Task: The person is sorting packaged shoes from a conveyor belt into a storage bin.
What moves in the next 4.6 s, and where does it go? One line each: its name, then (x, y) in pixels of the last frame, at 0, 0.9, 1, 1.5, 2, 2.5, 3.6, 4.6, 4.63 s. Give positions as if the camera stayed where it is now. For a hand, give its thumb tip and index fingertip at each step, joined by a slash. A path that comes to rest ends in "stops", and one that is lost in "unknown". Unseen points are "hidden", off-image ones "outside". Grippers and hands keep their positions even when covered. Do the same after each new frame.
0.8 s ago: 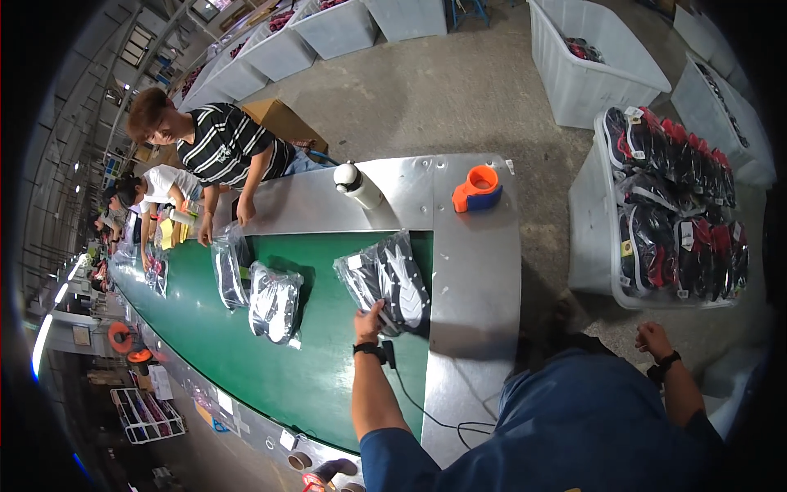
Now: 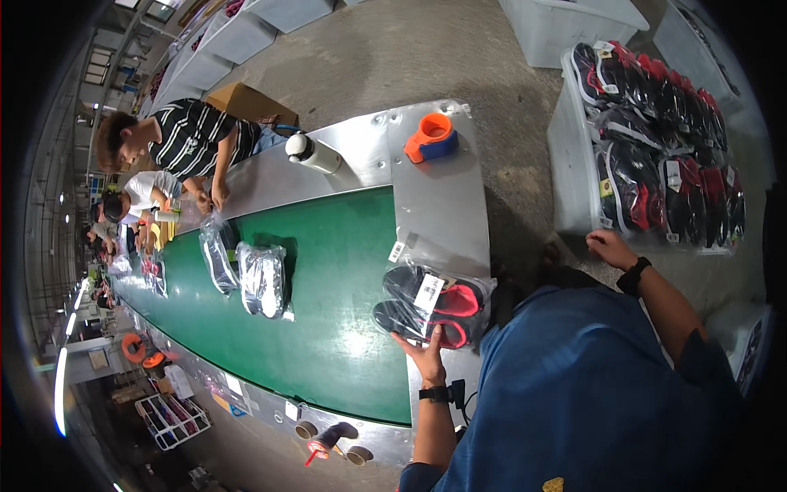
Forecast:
bagged pair of black and red shoes: (433, 307) (534, 246) (547, 252) (603, 197) (620, 194) (614, 201) (636, 194) stops
bagged pair of black and red shoes: (262, 279) (262, 279) (262, 279) (262, 279) (262, 279) (262, 279) (262, 279) (322, 271) (322, 271)
left hand: (436, 329)/(402, 330) (571, 259)/(556, 186) (583, 255)/(575, 194) (544, 262)/(535, 239) (501, 292)/(491, 273) (494, 306)/(482, 289) (344, 283)/(325, 280) (319, 300)/(305, 304) (314, 298)/(300, 302)
right hand: (591, 242)/(589, 244) (643, 194)/(624, 170) (638, 216)/(622, 198) (678, 224)/(668, 219) (689, 207)/(694, 209) (632, 198)/(643, 167) (652, 191)/(654, 170) (647, 207)/(643, 184) (648, 207)/(644, 183)

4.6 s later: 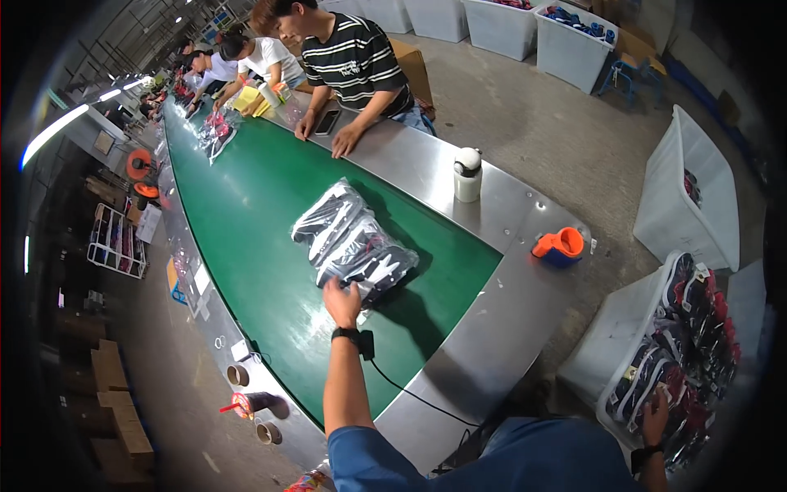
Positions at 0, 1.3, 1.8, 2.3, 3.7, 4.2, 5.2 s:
bagged pair of black and red shoes: (370, 263) (453, 312) (668, 371) (723, 420) (724, 402) (720, 397) hidden
left hand: (357, 285)/(340, 276) (401, 327)/(423, 311) (588, 363)/(593, 334) (694, 405)/(690, 397) (619, 450)/(609, 442) (592, 457)/(587, 446) (376, 459)/(362, 482)
right hand: (649, 408)/(659, 389) (629, 406)/(635, 391) (652, 385)/(666, 352) (692, 445)/(715, 416) (714, 416)/(725, 395) (716, 407)/(724, 394) (598, 431)/(589, 416)

